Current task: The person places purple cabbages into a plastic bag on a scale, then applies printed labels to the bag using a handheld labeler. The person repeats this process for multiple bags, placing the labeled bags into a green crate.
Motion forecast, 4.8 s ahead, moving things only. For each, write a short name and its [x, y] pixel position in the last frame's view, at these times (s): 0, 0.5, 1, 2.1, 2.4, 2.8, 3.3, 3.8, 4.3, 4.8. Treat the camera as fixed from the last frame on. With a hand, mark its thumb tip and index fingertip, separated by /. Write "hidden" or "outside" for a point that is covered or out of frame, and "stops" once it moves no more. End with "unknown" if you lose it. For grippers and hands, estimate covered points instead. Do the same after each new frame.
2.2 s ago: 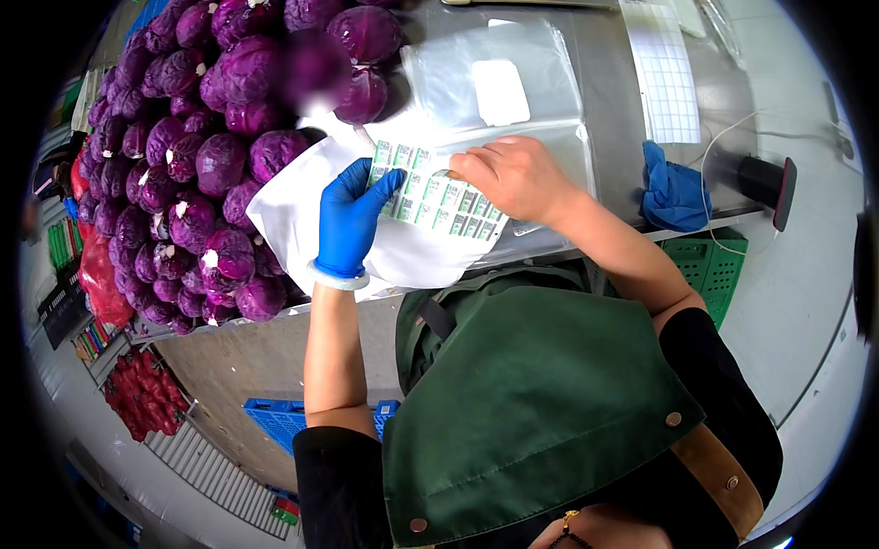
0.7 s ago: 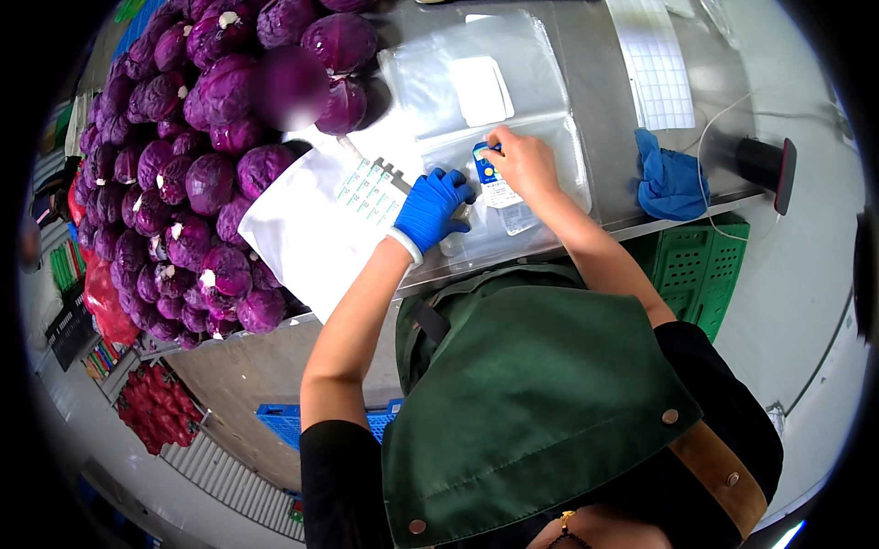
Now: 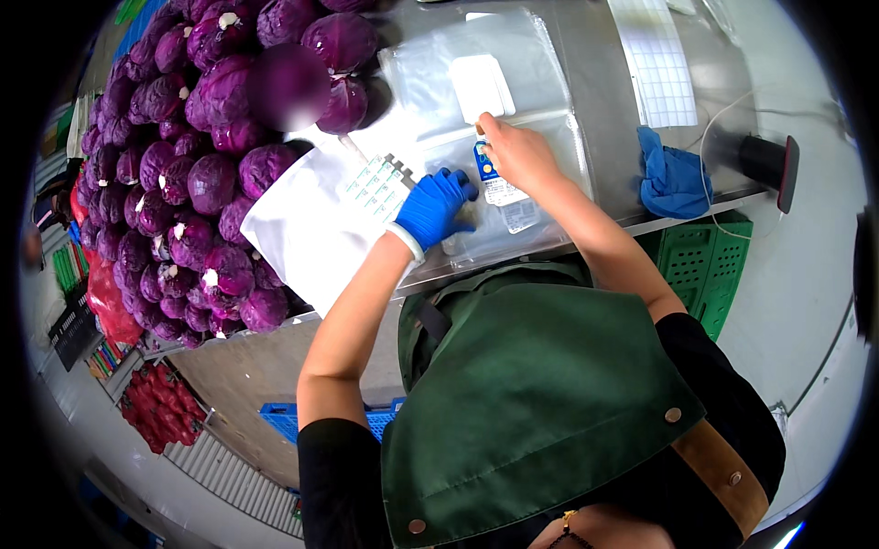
white backing sheet with green stickers: [387, 213] [387, 213] [387, 213] [387, 213] [394, 222] [393, 203] [382, 222] [403, 269] [421, 240] [372, 218]
clear plastic bag with blue label: [503, 189] [466, 119] [478, 87] hidden hidden hidden hidden hidden hidden hidden
clear plastic bag with blue label: hidden [507, 188] [506, 188] [478, 89] stops
left hand: [473, 215]/[471, 196] [362, 116]/[372, 114] [473, 203]/[472, 194] [350, 121]/[354, 115] [352, 244]/[363, 258] [390, 246]/[397, 258] [343, 273]/[354, 277] [362, 251]/[360, 236] [384, 211]/[382, 220] [435, 193]/[430, 173]
right hand: [485, 151]/[490, 131] [496, 146]/[500, 133] [501, 137]/[510, 126] [471, 199]/[457, 173] [454, 179]/[449, 156] [429, 158]/[437, 161] [422, 172]/[432, 169] [405, 224]/[397, 192] [411, 161]/[424, 150] [497, 155]/[502, 157]

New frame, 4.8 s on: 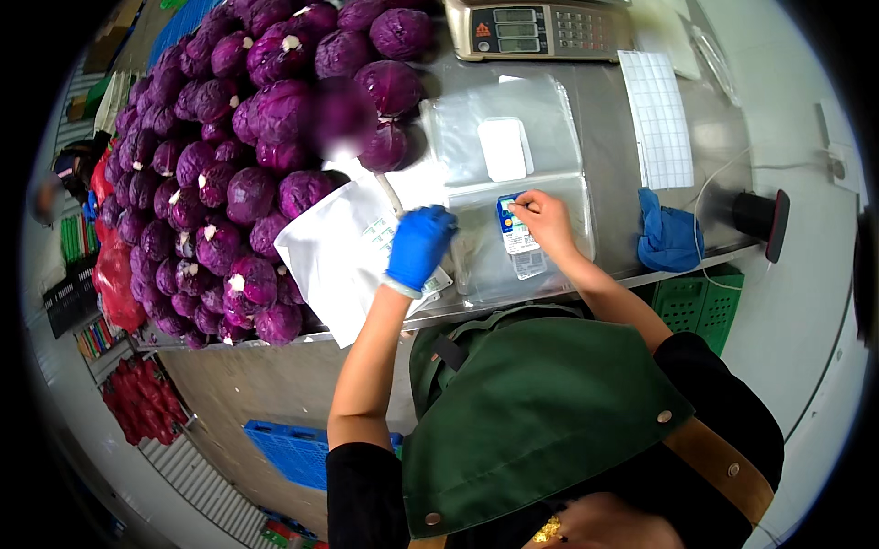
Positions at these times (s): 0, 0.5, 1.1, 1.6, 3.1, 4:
white backing sheet with green stickers: [393, 261] [393, 261] [393, 261] [393, 261] [393, 261] [382, 286]
left hand: [455, 237]/[452, 219] [479, 226]/[484, 222] [492, 261]/[491, 245] [494, 247]/[489, 234] [428, 225]/[422, 190] [334, 241]/[321, 221]
right hand: [512, 208]/[517, 210] [538, 205]/[545, 196] [523, 201]/[528, 188] [510, 209]/[516, 198] [496, 379]/[471, 394] [452, 159]/[461, 163]

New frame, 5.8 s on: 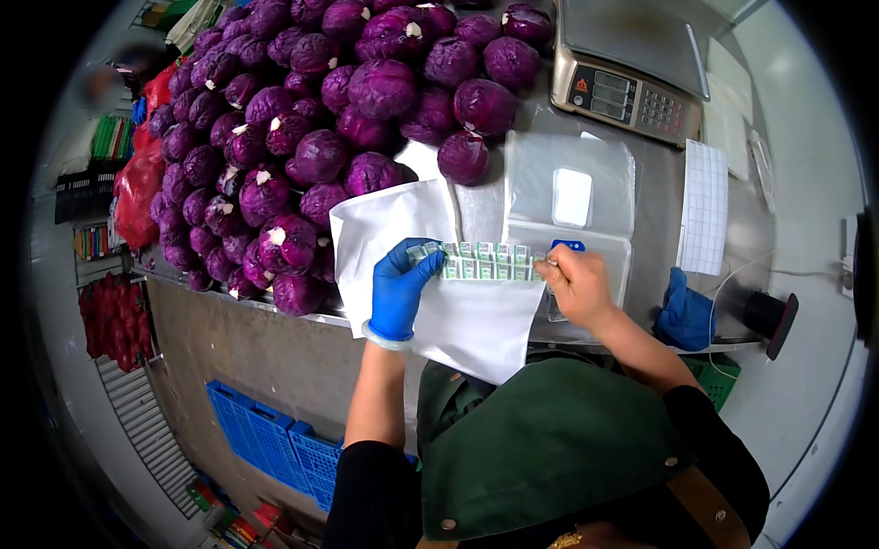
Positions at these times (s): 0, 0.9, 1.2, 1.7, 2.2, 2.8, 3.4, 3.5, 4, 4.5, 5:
white backing sheet with green stickers: [475, 302] [477, 289] [499, 254] stops
clear plastic bag with blue label: hidden [563, 281] [563, 281] [556, 278] [559, 282] [563, 204] [577, 191] hidden hidden hidden hidden
clear plastic bag with blue label: hidden hidden hidden hidden hidden [567, 282] [558, 284] [562, 280] [557, 281] [557, 216] [565, 192]
strip of green stickers: [501, 253] [572, 222] [570, 271] [569, 271] [558, 273] [580, 257] [586, 258] [598, 259] hidden hidden hidden
left hand: [438, 257]/[438, 246] [449, 238]/[451, 233] [471, 234]/[478, 207] [520, 295]/[521, 285] [522, 255]/[526, 249] [474, 183]/[478, 179] [525, 284]/[528, 280] [523, 258]/[529, 256] [527, 301]/[531, 287] [505, 198]/[506, 194] [527, 288]/[529, 278]
right hand: [535, 266]/[554, 270] [579, 204]/[575, 205] [570, 257]/[572, 259] [566, 251]/[575, 255] [559, 248]/[565, 242] [576, 257]/[584, 247] [582, 231]/[583, 232] [596, 235]/[598, 234] [562, 245]/[561, 231] [591, 250]/[591, 236] [570, 246]/[578, 233]

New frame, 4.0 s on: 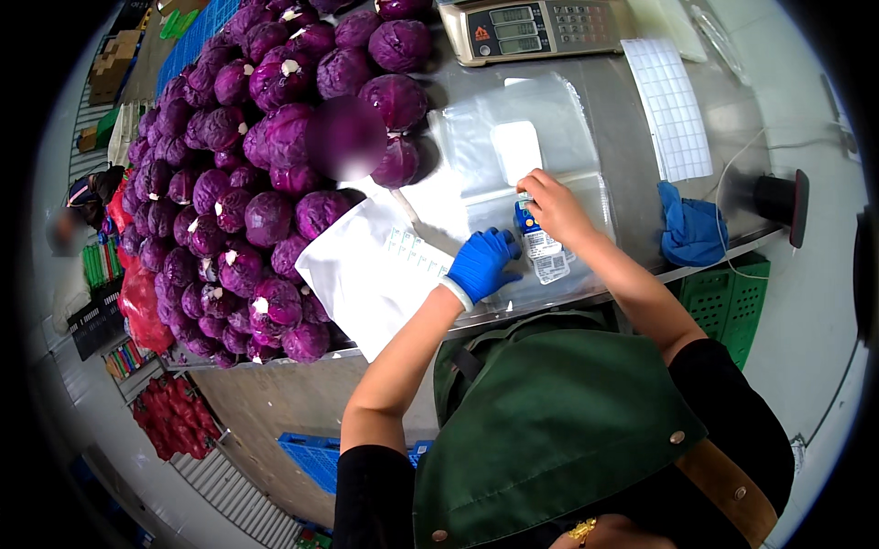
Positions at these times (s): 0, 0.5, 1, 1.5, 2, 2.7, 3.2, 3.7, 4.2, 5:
white backing sheet with green stickers: [409, 270] [409, 270] [409, 270] [422, 278] [438, 287] [417, 285] [411, 267] stops
clear plastic bag with blue label: [540, 240] [512, 177] [512, 148] hidden hidden hidden hidden hidden hidden hidden
clear plastic bag with blue label: hidden [546, 245] [541, 241] [505, 153] [521, 149] [521, 149] [521, 149] hidden hidden hidden
clear plastic bag with blue label: hidden hidden hidden hidden [544, 238] [544, 238] [544, 238] [544, 238] [513, 167] [520, 155]
left hand: [517, 272]/[515, 256] [449, 182]/[450, 177] [513, 258]/[511, 247] [390, 188]/[391, 172] [419, 249]/[420, 241] [423, 239]/[405, 230] [510, 270]/[511, 254] [474, 212]/[473, 207] [443, 191]/[449, 188] [411, 185]/[413, 177]
right hand: [529, 203]/[522, 190] [552, 204]/[546, 189] [538, 201]/[542, 185] [460, 264]/[462, 237] [453, 260]/[456, 233] [496, 215]/[504, 208] [534, 205]/[550, 196] [529, 211]/[531, 196] [543, 208]/[547, 198] [574, 181]/[589, 166]

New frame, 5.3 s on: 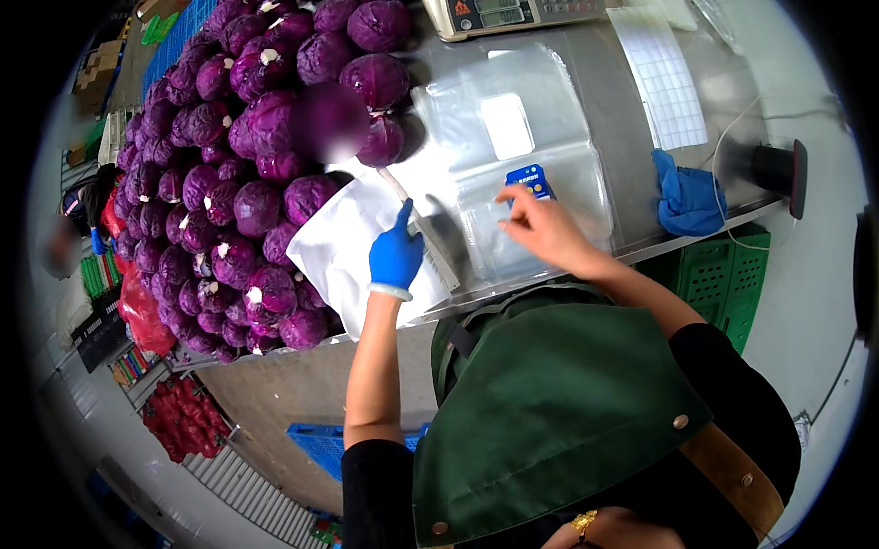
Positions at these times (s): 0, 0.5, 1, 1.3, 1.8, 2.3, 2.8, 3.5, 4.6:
white backing sheet with green stickers: [405, 272] [384, 277] [383, 283] [383, 313] [365, 322] [375, 320] [391, 284] [402, 250] [402, 250]
left hand: [425, 231]/[406, 200] [367, 265]/[349, 240] [385, 282]/[379, 275] [387, 279]/[382, 267] [382, 263]/[378, 258] [406, 253]/[403, 247] [407, 223]/[397, 198] [505, 213]/[506, 210] [493, 193]/[489, 186]
right hand: [501, 227]/[505, 202] [460, 223]/[446, 197] [484, 218]/[485, 213] [484, 211]/[511, 215] [480, 238]/[494, 207] [440, 254]/[448, 236] [526, 170]/[527, 170] [553, 167]/[555, 160] [524, 178]/[528, 166]

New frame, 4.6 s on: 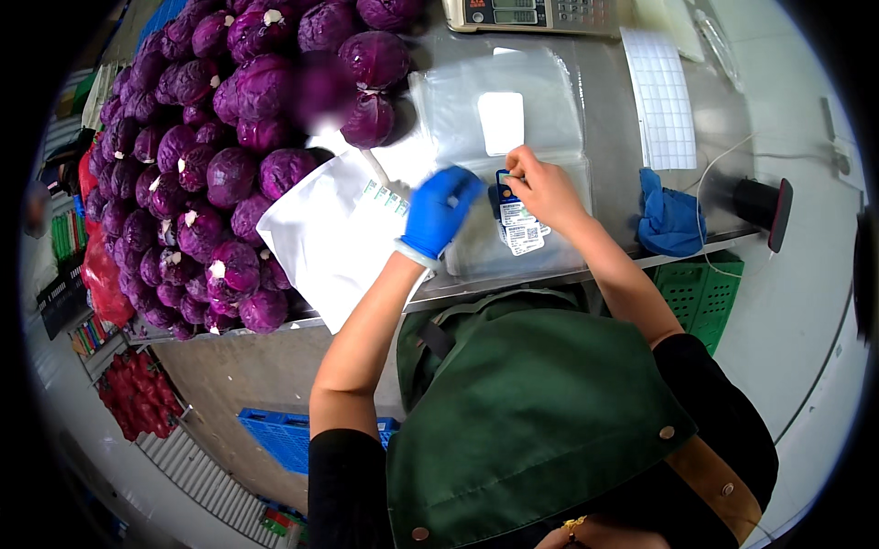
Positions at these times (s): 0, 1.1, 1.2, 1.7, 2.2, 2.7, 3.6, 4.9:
white backing sheet with green stickers: [378, 233] [378, 233] [378, 233] [378, 233] [400, 259] [394, 260] [365, 238] [365, 238]
clear plastic bag with blue label: hidden [520, 226] [523, 224] [491, 113] [499, 111] [499, 111] [499, 111] hidden
strip of green stickers: [386, 198] [386, 198] [386, 198] [386, 198] [396, 212] [446, 192] [544, 212] hidden
left hand: [476, 190]/[473, 183] [495, 239]/[494, 231] [494, 236]/[494, 229] [359, 133]/[360, 119] [385, 220]/[384, 202] [394, 220]/[379, 199] [457, 193]/[465, 189] [490, 249]/[486, 236]
right hand: [509, 179]/[515, 168] [520, 174]/[524, 162] [525, 164]/[534, 152] [497, 194]/[505, 171] [416, 233]/[418, 215] [436, 172]/[447, 169] [530, 187]/[537, 179] [506, 192]/[505, 178]

